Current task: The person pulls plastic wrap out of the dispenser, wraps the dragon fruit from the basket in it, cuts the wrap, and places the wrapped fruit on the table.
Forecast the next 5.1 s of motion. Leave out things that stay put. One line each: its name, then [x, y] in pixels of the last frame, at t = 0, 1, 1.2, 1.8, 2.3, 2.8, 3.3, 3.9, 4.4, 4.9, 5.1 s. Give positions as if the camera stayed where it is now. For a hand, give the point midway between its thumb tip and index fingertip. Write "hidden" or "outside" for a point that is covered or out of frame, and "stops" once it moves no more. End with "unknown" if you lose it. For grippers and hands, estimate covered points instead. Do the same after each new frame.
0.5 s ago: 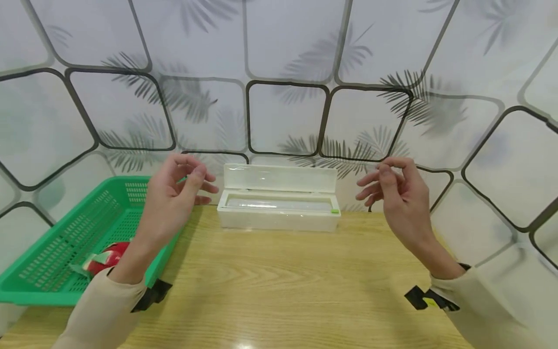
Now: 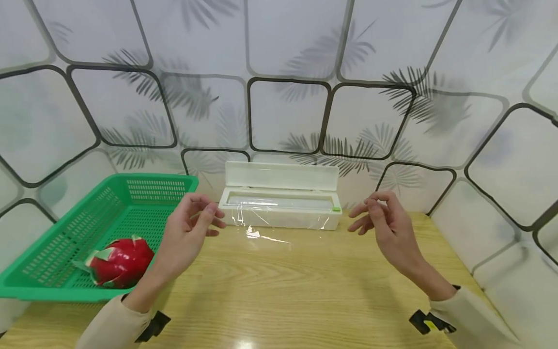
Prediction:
clear plastic wrap sheet: [288, 215] [286, 258] [286, 262] [285, 269] [285, 274] stops
left hand: [216, 206] [236, 288] [234, 296] [236, 316] [227, 326] [222, 331] [222, 329] [214, 313] [230, 293] [231, 276] [227, 273]
right hand: [367, 205] [357, 283] [356, 291] [342, 327] [341, 323] [331, 311] [330, 308] stops

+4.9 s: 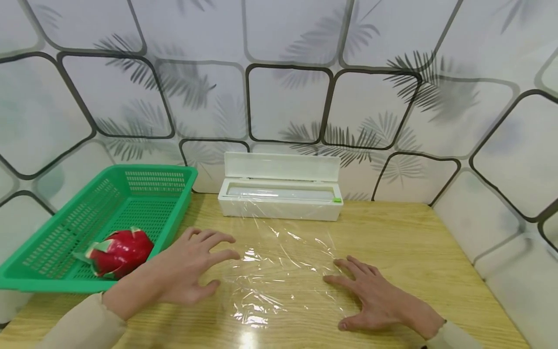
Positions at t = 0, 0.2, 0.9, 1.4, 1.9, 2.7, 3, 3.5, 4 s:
red dragon fruit: [120, 253] [120, 253] [120, 253] [120, 253] [120, 253] [120, 253] [120, 253] [132, 245] [132, 243]
left hand: [231, 269] [227, 265] [211, 270] [196, 258] [179, 245] [150, 241] [148, 255] [148, 246] [144, 245]

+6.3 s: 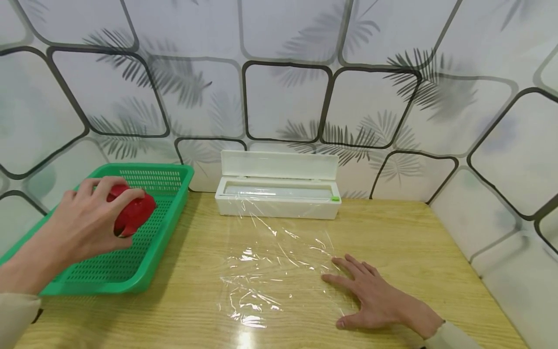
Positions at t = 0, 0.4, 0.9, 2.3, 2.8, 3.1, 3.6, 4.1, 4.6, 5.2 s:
red dragon fruit: [124, 209] [129, 208] [142, 212] [164, 213] [179, 218] [187, 220] [205, 226] [213, 225] [222, 226] [240, 226]
left hand: [138, 215] [144, 216] [156, 220] [179, 220] [193, 223] [200, 227] [217, 232] [227, 233] [236, 233] [254, 234]

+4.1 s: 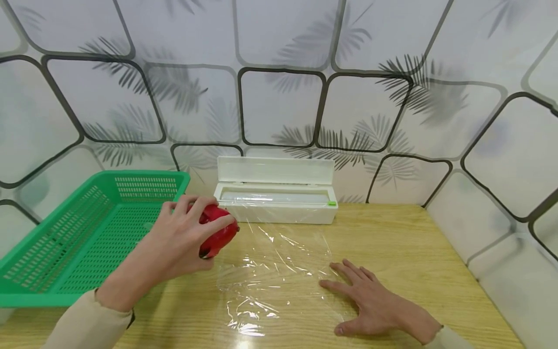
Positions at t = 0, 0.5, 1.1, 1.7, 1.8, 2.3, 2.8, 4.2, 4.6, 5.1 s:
red dragon fruit: [209, 230] [218, 230] [237, 229] [256, 241] [258, 242] [272, 241] [287, 244] stops
left hand: [224, 238] [233, 237] [250, 238] [270, 250] [272, 251] [287, 249] [301, 253] [303, 251] [256, 290] [230, 327]

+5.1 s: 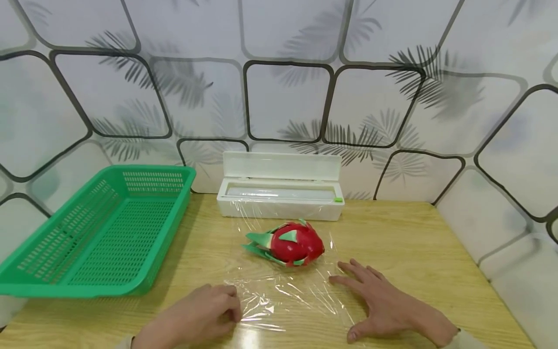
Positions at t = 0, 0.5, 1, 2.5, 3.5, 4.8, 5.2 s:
clear plastic wrap sheet: [284, 270] [286, 259] [286, 249] [283, 240] stops
left hand: [235, 322] [238, 272] [239, 250] [223, 231] [260, 204] [304, 224] [292, 219]
right hand: [336, 306] [340, 300] [350, 278] [356, 246] [344, 237] [330, 211] [329, 216]

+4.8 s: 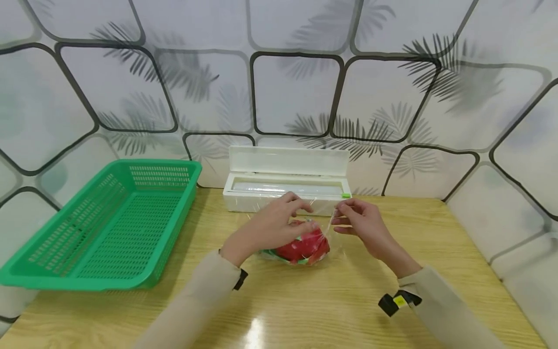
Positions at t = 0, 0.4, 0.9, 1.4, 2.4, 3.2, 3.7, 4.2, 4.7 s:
left hand: [312, 221] [299, 215] [295, 217] [295, 212] [252, 242] [259, 228] [301, 193] [339, 196] [342, 200]
right hand: [338, 208] [336, 213] [325, 222] [321, 228] [333, 247] [341, 197] stops

